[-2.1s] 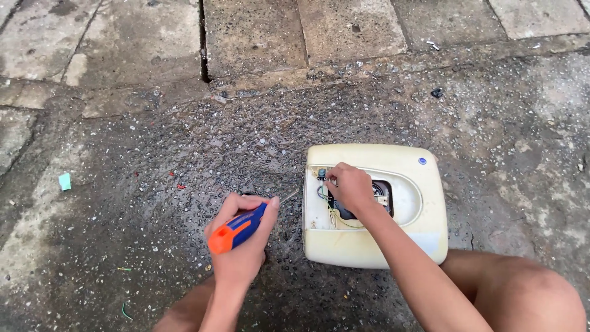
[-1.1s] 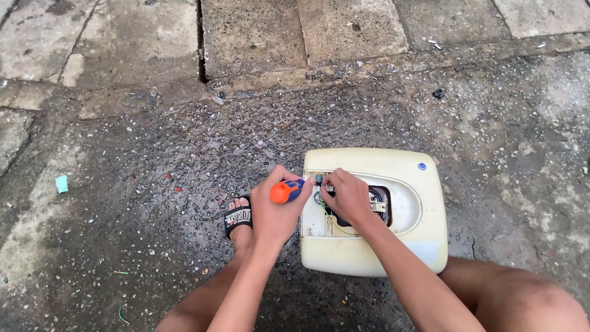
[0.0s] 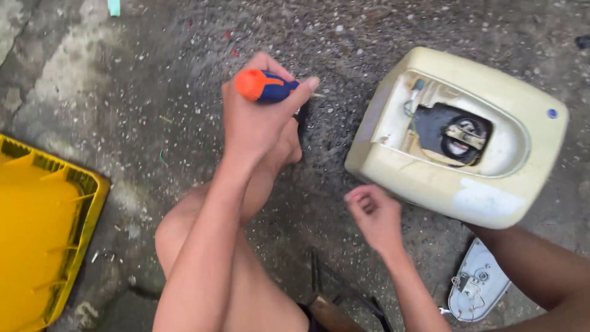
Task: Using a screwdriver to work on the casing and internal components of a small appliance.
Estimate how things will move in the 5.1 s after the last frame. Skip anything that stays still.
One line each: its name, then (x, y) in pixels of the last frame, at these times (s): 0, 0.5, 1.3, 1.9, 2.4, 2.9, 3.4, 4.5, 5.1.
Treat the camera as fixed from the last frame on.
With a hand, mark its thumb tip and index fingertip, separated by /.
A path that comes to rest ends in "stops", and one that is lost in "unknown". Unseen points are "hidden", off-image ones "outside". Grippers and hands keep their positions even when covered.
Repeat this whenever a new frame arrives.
orange and blue screwdriver: (272, 88) (206, 113) (300, 94) (357, 60) (410, 89) (468, 121) (474, 152) (460, 220) (449, 211)
white cable with green wires: (409, 111) (409, 111) (409, 111) (409, 111) (409, 111) (409, 111) hidden (405, 123) (360, 210)
left hand: (310, 87)/(288, 88) (245, 90)/(214, 97) (333, 95)/(306, 102) (394, 64)/(373, 74) unknown
right hand: (350, 204)/(351, 198) (297, 250)/(290, 241) (334, 256)/(332, 249) outside (469, 277)/(470, 277) outside (584, 234)/outside (415, 207)/(438, 180) (411, 197)/(443, 187)

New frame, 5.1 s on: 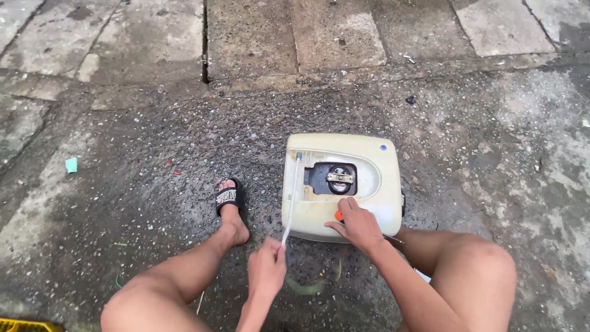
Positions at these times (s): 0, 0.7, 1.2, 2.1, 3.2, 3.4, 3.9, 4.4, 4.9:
orange and blue screwdriver: (355, 224) (354, 222) (361, 212) (428, 178) (369, 225) (368, 228) (362, 206) (399, 205) (400, 200)
white cable with green wires: (285, 240) (195, 282) (266, 265) (269, 249) stops
left hand: (280, 251)/(278, 254) (193, 290)/(194, 285) (281, 284)/(274, 285) (335, 193)/(329, 188) (337, 190)/(339, 186) stops
right hand: (327, 223)/(344, 209) (328, 223)/(345, 210) (350, 219)/(355, 209) (415, 171)/(417, 166) (349, 207)/(352, 193) (347, 208)/(352, 193) (351, 206)/(352, 190) (397, 186)/(392, 183) (410, 200)/(410, 194)

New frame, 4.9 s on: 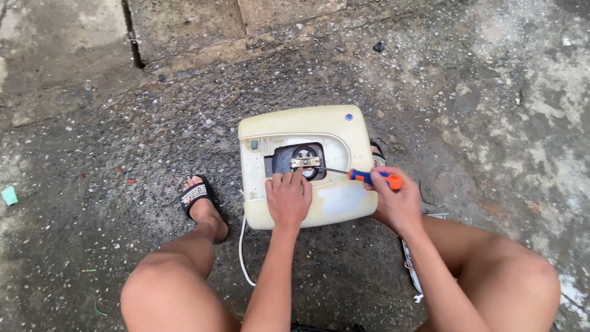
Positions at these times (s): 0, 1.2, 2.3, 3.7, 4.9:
orange and blue screwdriver: (363, 176) (352, 160) (347, 160) (366, 184) (374, 186)
small metal terminal piece: hidden hidden (302, 171) (328, 174) (343, 188)
left hand: (300, 176)/(300, 168) (298, 176)/(299, 168) (301, 173)/(300, 170) (320, 166)/(325, 186) (333, 174)/(352, 189)
right hand: (373, 175)/(373, 167) (369, 141)/(367, 155) (357, 145)/(357, 151) (336, 176)/(340, 170) (339, 197)/(354, 174)

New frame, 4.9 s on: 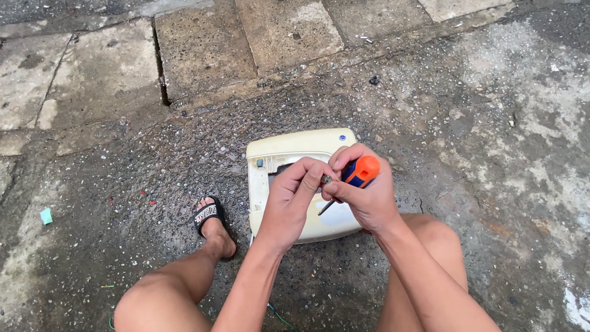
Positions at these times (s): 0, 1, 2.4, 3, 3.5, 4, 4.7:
orange and blue screwdriver: (353, 178) (345, 153) (323, 180) (325, 178) (330, 178) (329, 180) (325, 179)
small metal terminal piece: (326, 179) (293, 176) hidden hidden hidden hidden hidden
left hand: (316, 165)/(334, 179) (292, 180)/(290, 174) (304, 190)/(292, 180) (301, 187)/(290, 180) (301, 188)/(289, 182) (301, 192)/(289, 183) (298, 191)/(291, 182)
right hand: (323, 186)/(338, 170) (330, 160)/(331, 150) (313, 187)/(313, 172) (318, 185)/(318, 178) (319, 178)/(321, 181) (320, 189)/(323, 183) (315, 187)/(319, 178)

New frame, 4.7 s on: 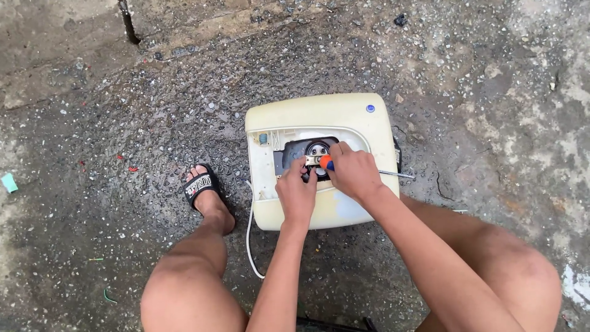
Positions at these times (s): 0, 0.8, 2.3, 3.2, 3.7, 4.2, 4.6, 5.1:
orange and blue screwdriver: (355, 168) (359, 171) (414, 270) (414, 270) (414, 270) (395, 265) (382, 262) (426, 262)
small metal wrench: hidden hidden (415, 290) (513, 306) (414, 242) (294, 185) (293, 177) (337, 141)
left hand: (313, 172)/(306, 161) (314, 173)/(308, 162) (278, 216)/(282, 209) (291, 207)/(288, 184) (407, 250)/(426, 198) (291, 164)/(307, 176) (290, 165)/(299, 168) (344, 144)/(338, 148)
right hand: (334, 168)/(338, 157) (339, 168)/(339, 155) (412, 289)/(412, 295) (492, 327)/(490, 329) (437, 281)/(439, 286) (456, 272)/(456, 260) (382, 277)/(395, 268) (406, 282)/(408, 279)

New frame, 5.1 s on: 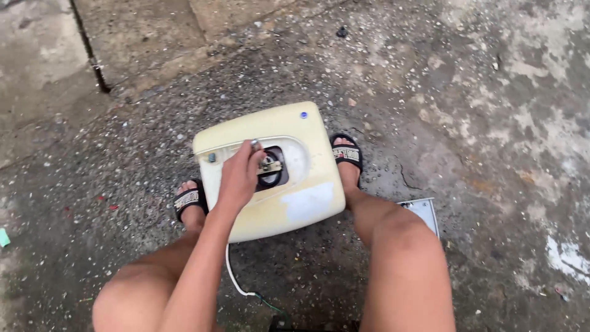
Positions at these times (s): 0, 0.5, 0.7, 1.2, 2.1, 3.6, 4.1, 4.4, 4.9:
orange and blue screwdriver: (401, 252) (452, 241) (455, 193) (289, 121) (315, 156) (294, 203) (282, 170) (276, 158) (288, 162)
small metal wrench: (255, 149) (253, 152) (254, 157) (252, 155) (263, 159) (270, 159) hidden hidden hidden
left hand: (262, 151)/(260, 156) (257, 155)/(256, 162) (256, 159)/(254, 165) (254, 161)/(253, 168) (262, 163)/(258, 170) (266, 163)/(264, 172) (260, 163)/(261, 172) stops
right hand: (386, 276)/(390, 273) (445, 276)/(455, 261) (440, 216)/(453, 197) (292, 127)/(291, 123) (311, 169)/(315, 159) (279, 184)/(282, 206) (254, 151)/(279, 163) (259, 144)/(273, 147) (258, 149)/(274, 148)

